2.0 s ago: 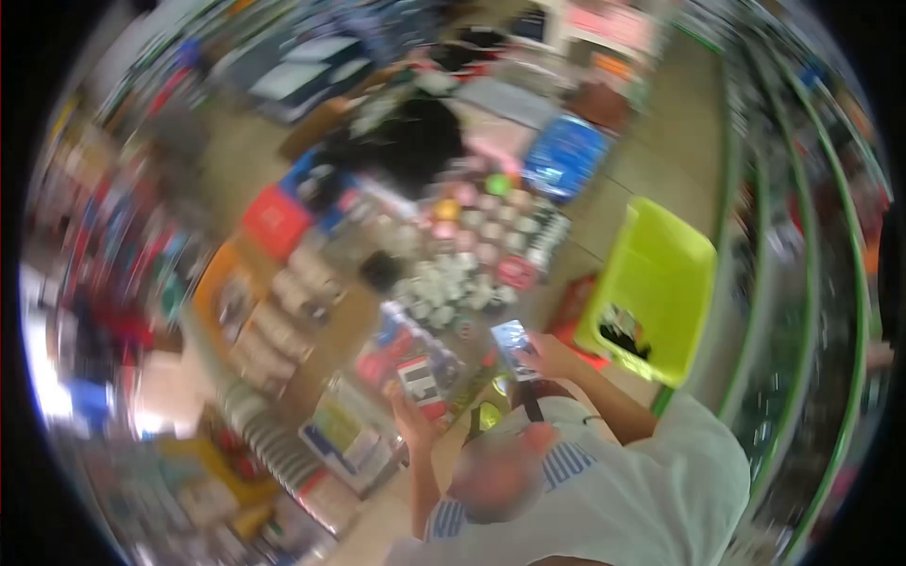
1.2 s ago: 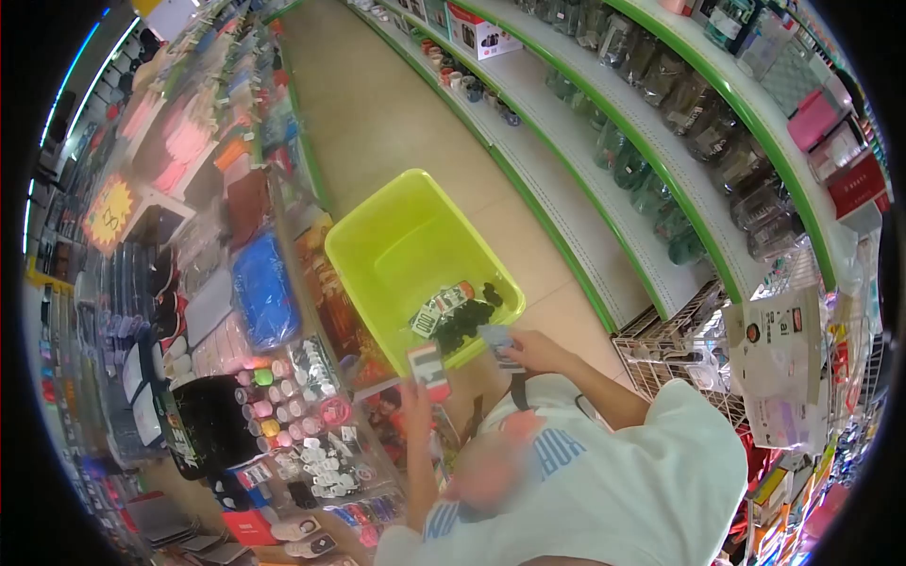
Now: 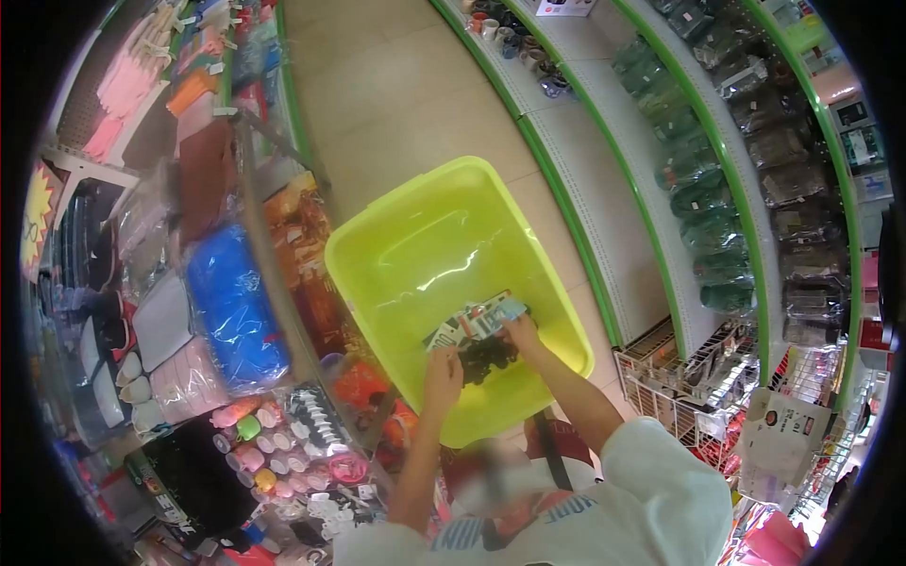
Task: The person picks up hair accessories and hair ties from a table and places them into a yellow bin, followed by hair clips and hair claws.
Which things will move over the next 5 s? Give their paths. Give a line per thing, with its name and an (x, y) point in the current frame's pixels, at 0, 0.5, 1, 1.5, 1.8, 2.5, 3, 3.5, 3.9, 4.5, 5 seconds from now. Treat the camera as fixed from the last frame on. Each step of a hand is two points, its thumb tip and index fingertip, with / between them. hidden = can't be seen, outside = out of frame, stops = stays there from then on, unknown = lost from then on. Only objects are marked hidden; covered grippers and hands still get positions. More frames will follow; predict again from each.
red card of black hairpins: hidden hidden hidden hidden hidden hidden hidden hidden hidden (289, 564) outside
red card of black hairpins: hidden hidden hidden hidden (245, 507) (245, 507) (245, 507) (250, 511) (253, 508) (283, 565) outside
left hand: (458, 364)/(456, 352) (479, 404)/(480, 393) (511, 458)/(504, 447) (495, 538)/(486, 532) outside outside outside outside outside outside outside
right hand: (504, 319)/(505, 315) (515, 340)/(516, 342) (532, 422)/(530, 415) (529, 443)/(529, 428) (484, 502)/(478, 487) (343, 565)/(343, 561) (256, 530)/(241, 512) (253, 519)/(240, 508) (256, 516)/(247, 506) outside/(281, 565) outside

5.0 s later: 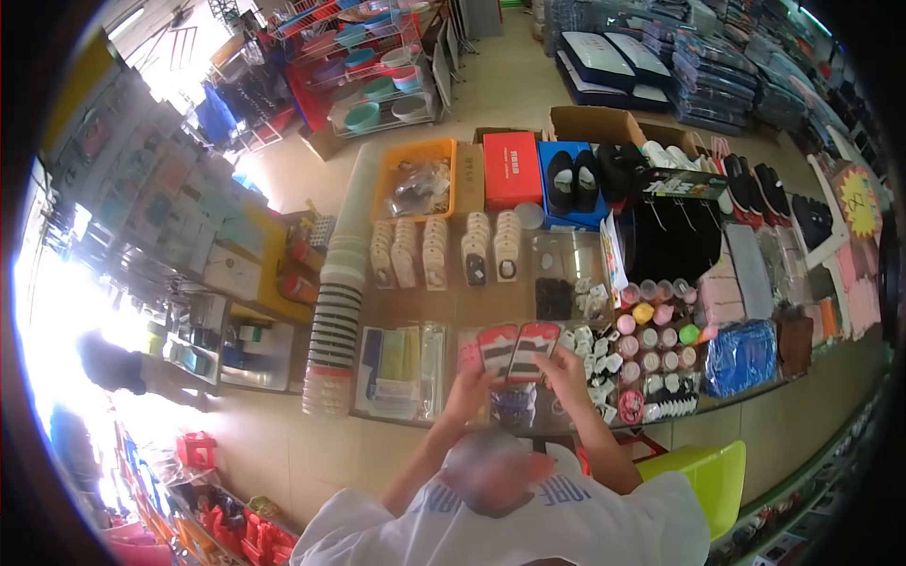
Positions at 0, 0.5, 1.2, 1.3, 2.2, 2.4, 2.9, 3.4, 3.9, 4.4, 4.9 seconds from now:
red card of black hairpins: (497, 354) (474, 417) (617, 512) (639, 530) (650, 487) stops
red card of black hairpins: (532, 352) (543, 468) (617, 564) outside (643, 509) stops
left hand: (494, 372)/(498, 367) (467, 429)/(470, 430) (610, 520)/(618, 515) (635, 535)/(642, 529) (644, 495)/(653, 491) (656, 505)/(662, 503) (643, 510)/(641, 508) (496, 499)/(494, 498) (491, 524)/(489, 526) (541, 456)/(540, 459) (499, 458)/(498, 458)
right hand: (537, 357)/(540, 363) (540, 478)/(538, 479) outside/(614, 565) outside (637, 517)/(634, 516) (629, 509)/(628, 506) (634, 518)/(629, 518) (603, 535)/(618, 531) (619, 531)/(631, 527) (611, 531)/(628, 523) (623, 509)/(636, 510)

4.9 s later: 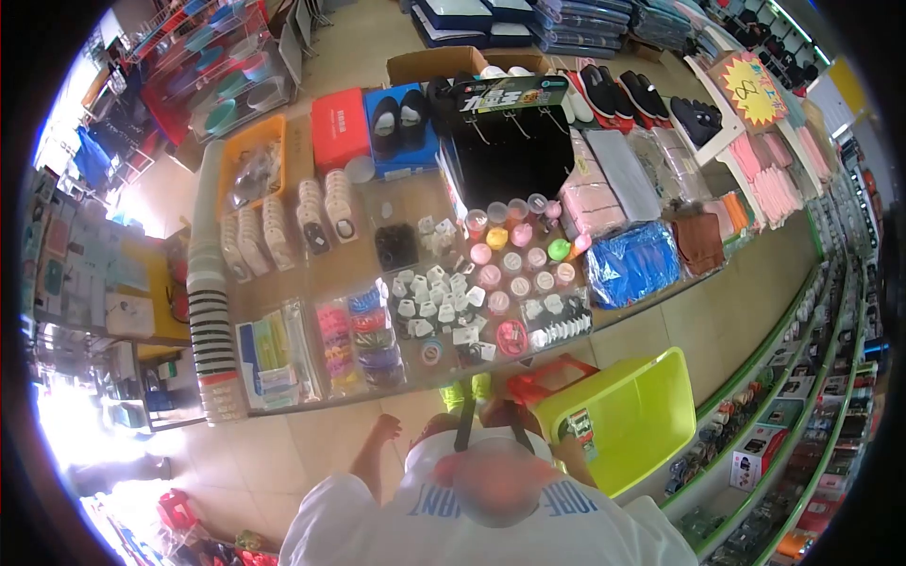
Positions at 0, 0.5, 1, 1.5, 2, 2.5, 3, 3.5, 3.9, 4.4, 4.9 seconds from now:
small hair clip with white tag: (444, 228) (444, 228) (443, 228) (471, 252) (531, 324) (528, 372) (537, 387) (593, 447) (609, 439) (596, 409) hidden
small hair clip with white tag: hidden hidden hidden (438, 216) (438, 216) (432, 213) (457, 286) (620, 392) (628, 417) (600, 393) (593, 383)
left hand: (401, 421)/(401, 421) (403, 429)/(406, 428) (437, 467)/(437, 468) (395, 428)/(391, 422) (442, 239)/(437, 226) (451, 235)/(438, 216) (461, 300)/(452, 286) (608, 404)/(625, 379) (625, 425)/(636, 410) (593, 407)/(605, 395) (592, 443)/(596, 431)
right hand: (549, 445)/(566, 442) (456, 267)/(458, 257) (440, 236)/(440, 237) (472, 255)/(478, 251) (538, 323)/(546, 321) (532, 372)/(539, 371) (540, 394)/(545, 389) (604, 452)/(606, 451) (612, 445)/(611, 447) (608, 408)/(608, 407) (606, 425)/(611, 423)

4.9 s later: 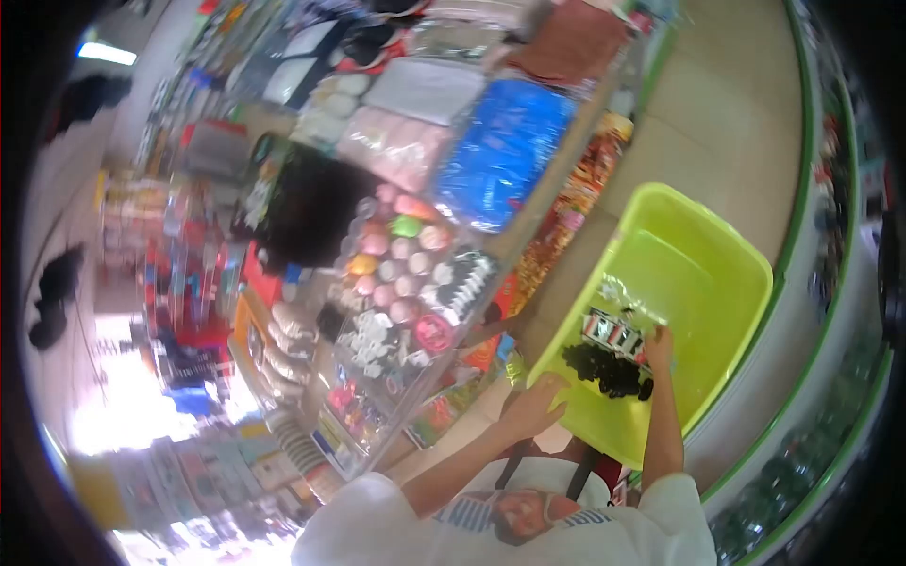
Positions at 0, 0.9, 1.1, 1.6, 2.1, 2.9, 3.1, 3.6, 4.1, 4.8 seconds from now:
beige hair claw with white tag: hidden (315, 310) (325, 304) (294, 323) (397, 390) (607, 384) (657, 344) (697, 317) (697, 317) hidden
small hair claw with white tag: hidden hidden hidden (312, 308) (333, 296) (481, 306) (530, 308) (650, 311) (646, 311) hidden
left hand: (562, 406)/(564, 386) (361, 403)/(362, 396) (344, 405)/(344, 400) (321, 333)/(322, 330) (351, 297)/(347, 286) (413, 388)/(407, 374) (476, 412)/(470, 395) (637, 338)/(639, 318) (651, 341)/(653, 322) (495, 389)/(496, 377)
right hand: (646, 334)/(655, 324) (327, 320)/(322, 313) (335, 303)/(333, 301) (313, 314)/(311, 310) (437, 394)/(445, 399) (618, 377)/(619, 380) (656, 339)/(658, 343) (658, 338)/(664, 338) (646, 386)/(649, 383) (596, 360)/(597, 358)

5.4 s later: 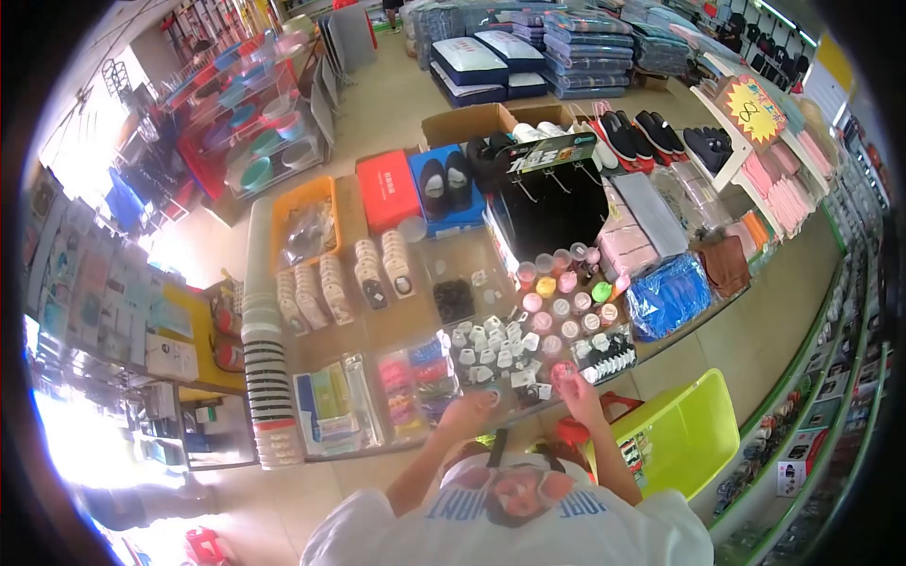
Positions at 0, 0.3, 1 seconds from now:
left hand: (488, 406)/(487, 400) (453, 421)/(452, 414) (433, 461)/(430, 458)
right hand: (563, 386)/(565, 381) (526, 357)/(527, 358) (480, 278)/(473, 269)

